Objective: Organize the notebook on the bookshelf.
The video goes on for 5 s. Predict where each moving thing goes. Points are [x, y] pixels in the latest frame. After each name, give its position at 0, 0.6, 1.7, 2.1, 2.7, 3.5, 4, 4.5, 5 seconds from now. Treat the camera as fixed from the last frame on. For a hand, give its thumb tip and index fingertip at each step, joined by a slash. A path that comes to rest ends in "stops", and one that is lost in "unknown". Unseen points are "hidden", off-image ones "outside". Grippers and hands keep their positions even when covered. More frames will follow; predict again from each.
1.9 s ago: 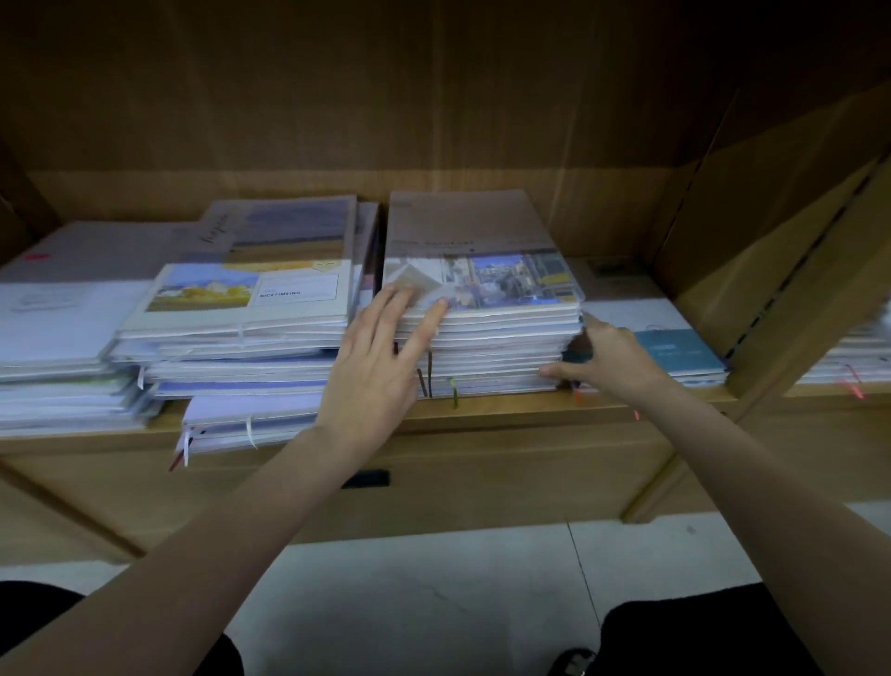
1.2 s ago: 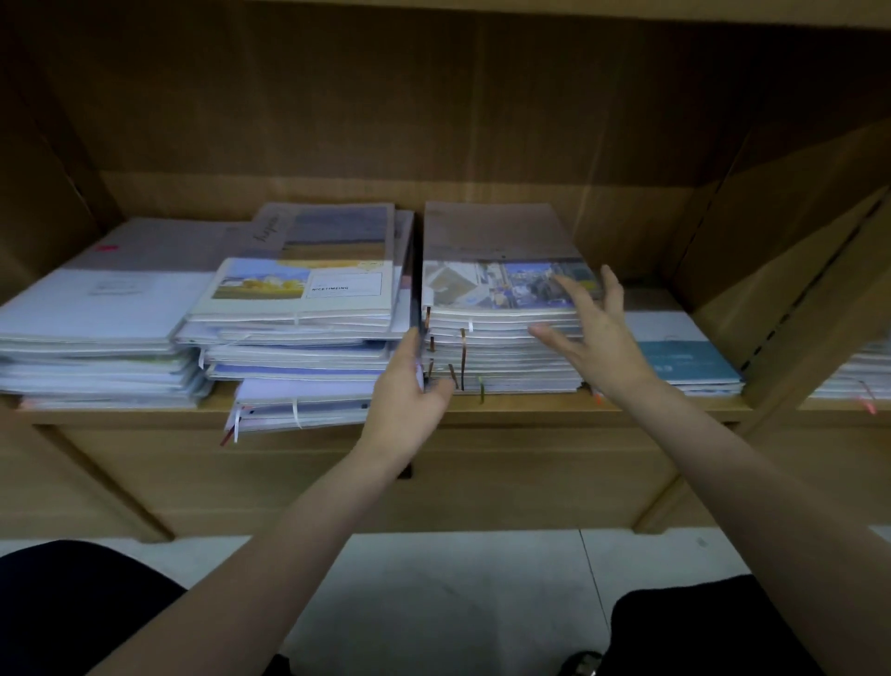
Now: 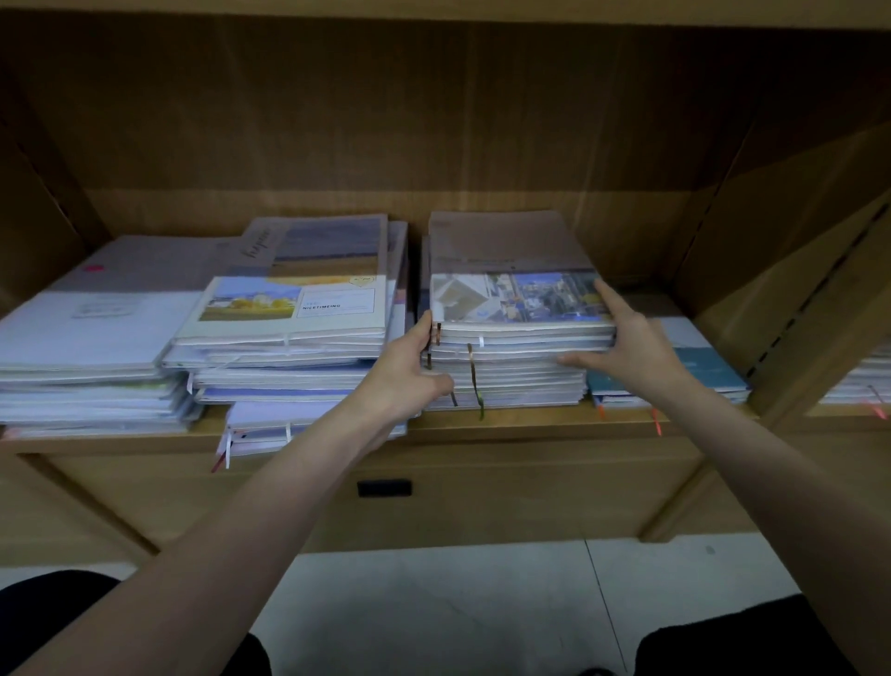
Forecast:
left hand: [450, 383]/[429, 307] [435, 367]/[430, 303] [398, 437]/[425, 395] [317, 406]/[328, 359] [232, 371]/[213, 316] [236, 387]/[243, 341] [209, 383]/[223, 341] [237, 410]/[245, 354] [240, 386]/[229, 338]
right hand: [549, 352]/[595, 276] [542, 347]/[582, 271] [572, 360]/[629, 288] [465, 380]/[486, 326] [325, 390]/[357, 288] [313, 349]/[369, 271] [336, 367]/[359, 290] [355, 411]/[364, 289] [368, 364]/[361, 271]

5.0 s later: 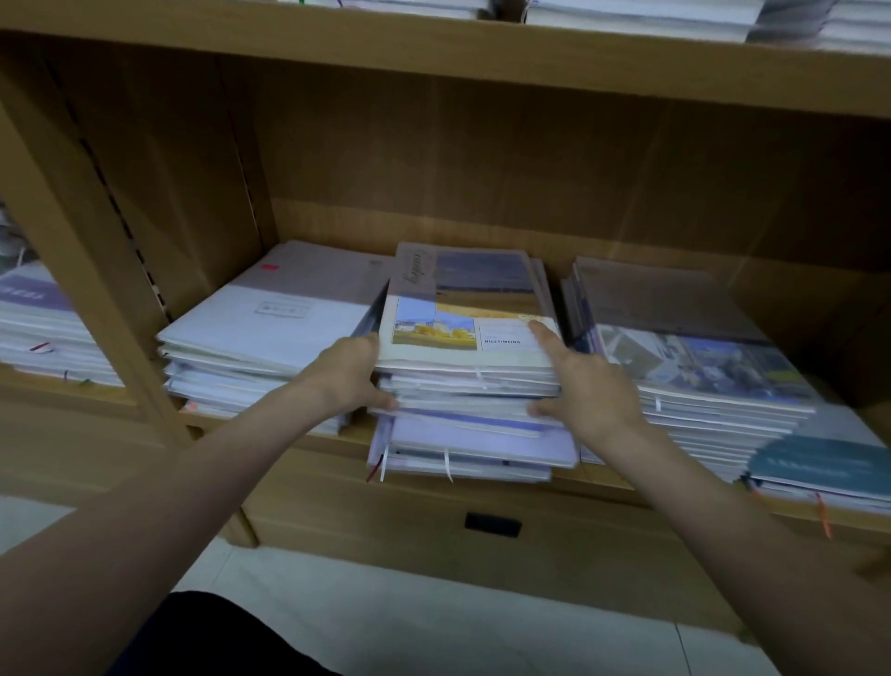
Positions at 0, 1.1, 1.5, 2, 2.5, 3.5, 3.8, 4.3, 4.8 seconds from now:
stack of notebooks with yellow landscape cover: [469, 351] [484, 365] [475, 359] [470, 350] [466, 351] [458, 349] [455, 348] [461, 346] [444, 346]
left hand: [399, 405]/[389, 355] [406, 439]/[409, 371] [403, 442]/[381, 389] [383, 422]/[379, 396] [387, 416]/[384, 394] [393, 419]/[352, 348] [435, 412]/[378, 338] [377, 383]/[373, 324] [357, 375]/[357, 339]
right hand: [528, 405]/[533, 313] [531, 476]/[552, 356] [539, 450]/[541, 354] [540, 459]/[568, 390] [507, 424]/[546, 442] [502, 396]/[593, 341] [468, 387]/[499, 336] [501, 368]/[518, 328] [484, 369]/[507, 320]

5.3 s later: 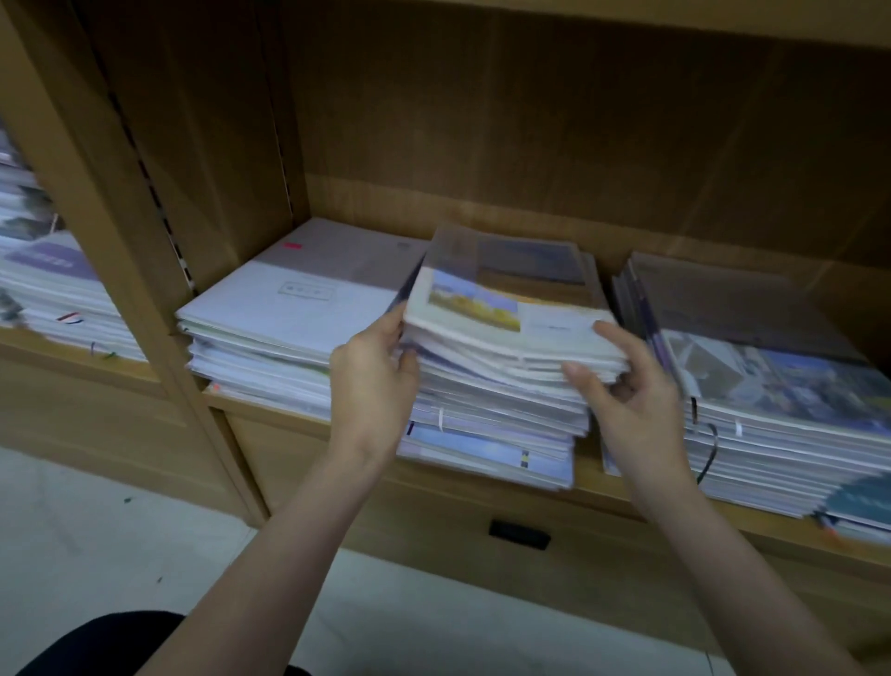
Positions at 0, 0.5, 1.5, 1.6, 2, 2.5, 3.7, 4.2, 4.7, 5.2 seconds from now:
left hand: [402, 346]/[415, 287] [398, 350]/[402, 293] [422, 383]/[395, 321] [421, 386]/[396, 317] [428, 378]/[412, 297] [423, 384]/[414, 293] [403, 450]/[387, 417] [412, 439]/[400, 381] [432, 425]/[418, 389] [425, 419]/[414, 377]
right hand: [570, 359]/[586, 320] [522, 396]/[577, 315] [534, 400]/[584, 317] [524, 395]/[572, 317] [532, 396]/[586, 340] [534, 409]/[590, 318] [517, 476]/[563, 431] [528, 457]/[571, 444] [523, 446]/[571, 441] [521, 415]/[572, 389]

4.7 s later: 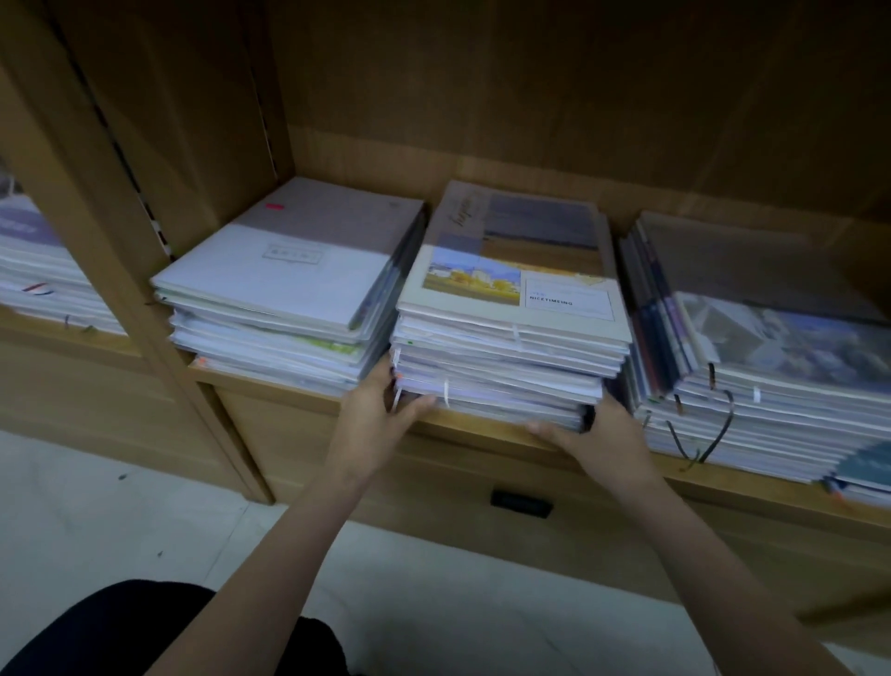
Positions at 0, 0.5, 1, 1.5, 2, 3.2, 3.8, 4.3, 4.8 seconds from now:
left hand: [433, 397]/[417, 359] [425, 390]/[413, 347] [413, 385]/[405, 357] [424, 381]/[412, 348] [447, 406]/[413, 354] [430, 351]/[426, 312] [427, 346]/[449, 243] [424, 362]/[449, 247] [409, 351]/[440, 232]
right hand: [528, 416]/[579, 410] [526, 384]/[578, 357] [531, 392]/[596, 353] [533, 388]/[580, 389] [548, 416]/[587, 386] [545, 351]/[624, 276] [562, 383]/[584, 268] [559, 394]/[598, 281] [553, 395]/[566, 270]

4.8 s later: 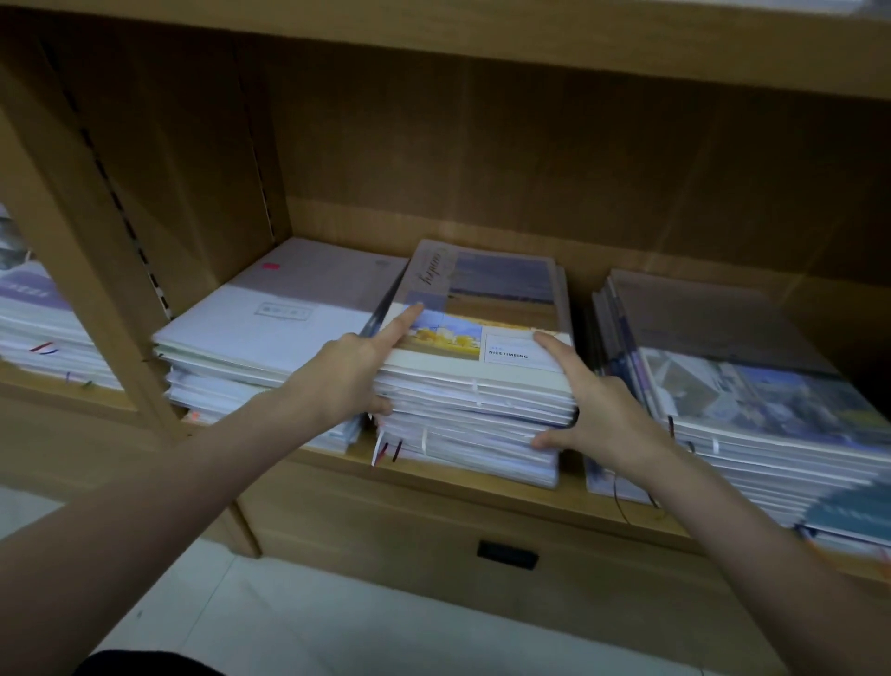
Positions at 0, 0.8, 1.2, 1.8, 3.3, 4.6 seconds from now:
left hand: [392, 404]/[419, 294] [400, 398]/[403, 336] [407, 421]/[409, 386] [424, 324]/[440, 363] [377, 404]/[388, 391] [385, 445]/[389, 421]
right hand: [526, 446]/[535, 328] [515, 434]/[566, 347] [529, 442]/[571, 337] [540, 327]/[589, 333] [524, 440]/[549, 353] [530, 469]/[558, 460]

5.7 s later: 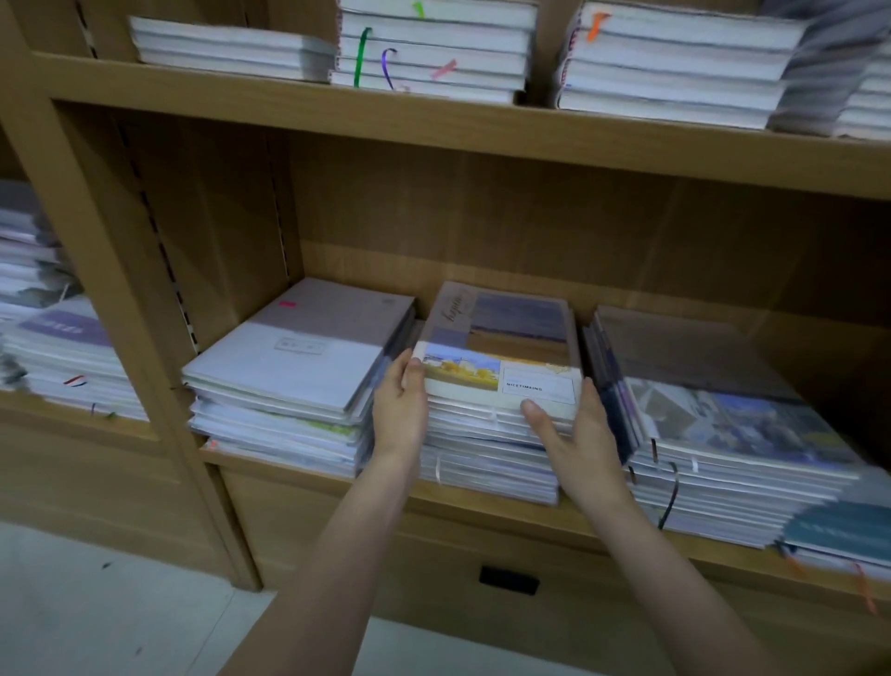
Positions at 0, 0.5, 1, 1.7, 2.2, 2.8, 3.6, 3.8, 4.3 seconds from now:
left hand: [412, 354]/[411, 344] [221, 446]/[204, 419] [282, 408]/[231, 389] [257, 465]/[220, 433] [275, 482]/[241, 429] [254, 458]/[254, 420] [266, 419]/[219, 394] [294, 407]/[231, 389] [274, 419]/[241, 397]
right hand: [527, 403]/[580, 367] [357, 453]/[369, 396] [309, 381]/[322, 338] [323, 463]/[294, 377] [313, 436]/[329, 342] [327, 457]/[355, 363] [301, 433]/[377, 373] [303, 421]/[380, 369] [322, 443]/[329, 362]

